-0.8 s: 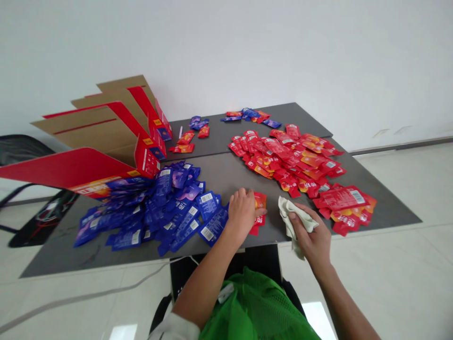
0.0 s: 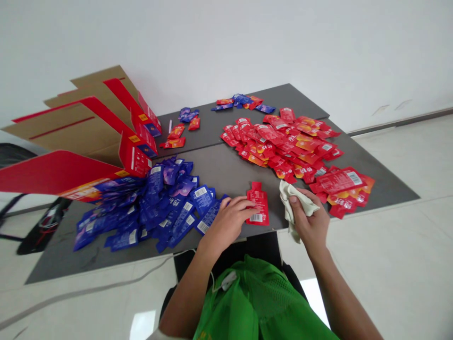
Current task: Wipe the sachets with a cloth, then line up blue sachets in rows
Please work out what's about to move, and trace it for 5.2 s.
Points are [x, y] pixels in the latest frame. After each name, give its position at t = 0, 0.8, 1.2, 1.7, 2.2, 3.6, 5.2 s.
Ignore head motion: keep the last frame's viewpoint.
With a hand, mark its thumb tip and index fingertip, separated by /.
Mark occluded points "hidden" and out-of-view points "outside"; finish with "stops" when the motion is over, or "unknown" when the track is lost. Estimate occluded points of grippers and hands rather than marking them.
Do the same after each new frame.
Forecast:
white cloth: [294, 203] [257, 191] [256, 219] [256, 175] [292, 217] [290, 212] hidden
red sachet: [257, 205] [256, 208] [255, 198] [256, 205] [258, 206] [297, 131] [296, 134]
left hand: [243, 215]/[262, 213] [258, 236]/[265, 229] [259, 237]/[265, 231] [262, 233]/[265, 229] [262, 198]/[251, 188] [287, 127]/[287, 132] unknown
right hand: [291, 197]/[295, 191] [256, 194]/[251, 184] [260, 219]/[249, 207] [254, 177]/[253, 166] [287, 212]/[289, 202] [289, 213]/[287, 203] unknown

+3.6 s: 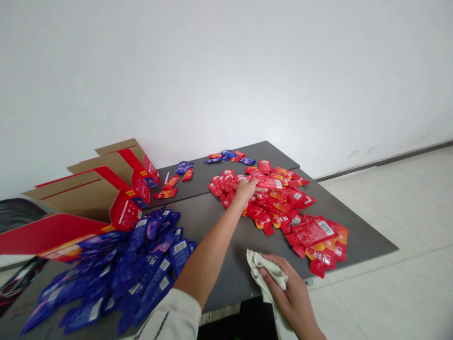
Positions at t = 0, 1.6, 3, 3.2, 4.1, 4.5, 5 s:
white cloth: [265, 270] hidden [269, 267] [270, 267] [272, 267] [271, 267] [226, 265]
red sachet: [166, 194] hidden [220, 187] [242, 217] [242, 257] [240, 255] [238, 246]

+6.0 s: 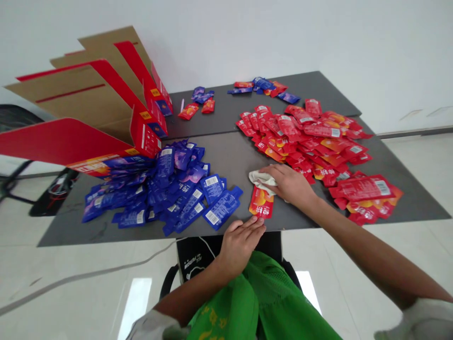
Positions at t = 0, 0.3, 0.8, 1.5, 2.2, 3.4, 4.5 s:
white cloth: [262, 180] [264, 197] [271, 170] [302, 204] [301, 206] [288, 208] [297, 209]
red sachet: [262, 202] [260, 207] [262, 200] [264, 194] [289, 182] [357, 172] [333, 182]
left hand: [262, 235]/[267, 229] [261, 234]/[267, 229] [267, 233]/[268, 229] [270, 210]/[260, 198] [282, 178]/[275, 197] [351, 175]/[339, 168] [271, 142]/[272, 154]
right hand: [263, 182]/[260, 172] [266, 202]/[259, 187] [270, 171]/[270, 160] [300, 199]/[301, 190] [297, 202]/[295, 194] [292, 212]/[291, 206] [294, 205]/[290, 197]

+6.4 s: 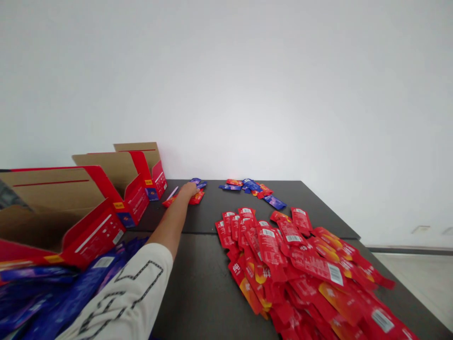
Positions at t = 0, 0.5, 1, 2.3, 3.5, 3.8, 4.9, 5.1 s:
blue sachet: [200, 185] [202, 177] [239, 198] outside outside outside outside outside
left hand: [201, 191]/[197, 189] [204, 183]/[200, 182] [235, 196]/[237, 201] outside unknown

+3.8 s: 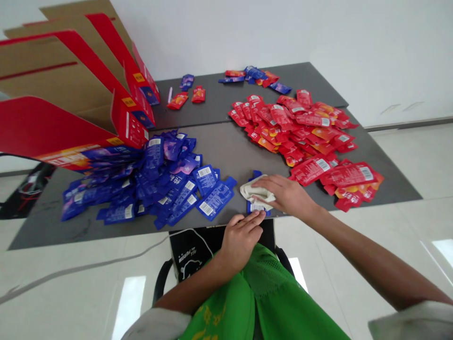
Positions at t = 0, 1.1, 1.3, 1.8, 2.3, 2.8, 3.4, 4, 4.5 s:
white cloth: [256, 192] [268, 162] [296, 183] [301, 204] [302, 203] [293, 190] [258, 164] [255, 165] [256, 188]
blue sachet: [258, 199] [259, 193] [262, 197] [258, 196] [267, 188] [260, 194] [258, 193] [258, 193] [258, 199]
left hand: [262, 227]/[261, 234] [266, 220]/[269, 214] [267, 191]/[262, 180] [264, 182]/[258, 170] [269, 202]/[278, 202] [271, 232]/[274, 221] [264, 228]/[272, 220] stops
right hand: [257, 199]/[252, 186] [266, 164]/[267, 152] [291, 183]/[295, 170] [299, 200]/[300, 191] [300, 199]/[301, 191] [288, 193]/[288, 179] [258, 168]/[255, 156] [255, 168]/[253, 157] [255, 191]/[252, 179]

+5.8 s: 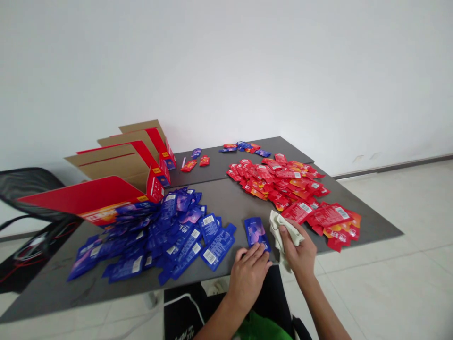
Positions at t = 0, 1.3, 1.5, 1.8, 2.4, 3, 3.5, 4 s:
blue sachet: [256, 234] [251, 207] [231, 187] [194, 184] [182, 192] [187, 192] [190, 189] [203, 187]
left hand: [269, 261]/[270, 254] [239, 198]/[239, 203] [222, 176]/[222, 185] [188, 166]/[188, 174] [183, 180]/[184, 184] [186, 195]/[186, 197] [190, 191]/[189, 193] [201, 192]/[199, 195]
right hand: [282, 230]/[284, 221] [287, 238]/[289, 230] [285, 237]/[288, 230] [284, 236]/[287, 228] [282, 235]/[284, 227] [280, 236]/[282, 227] stops

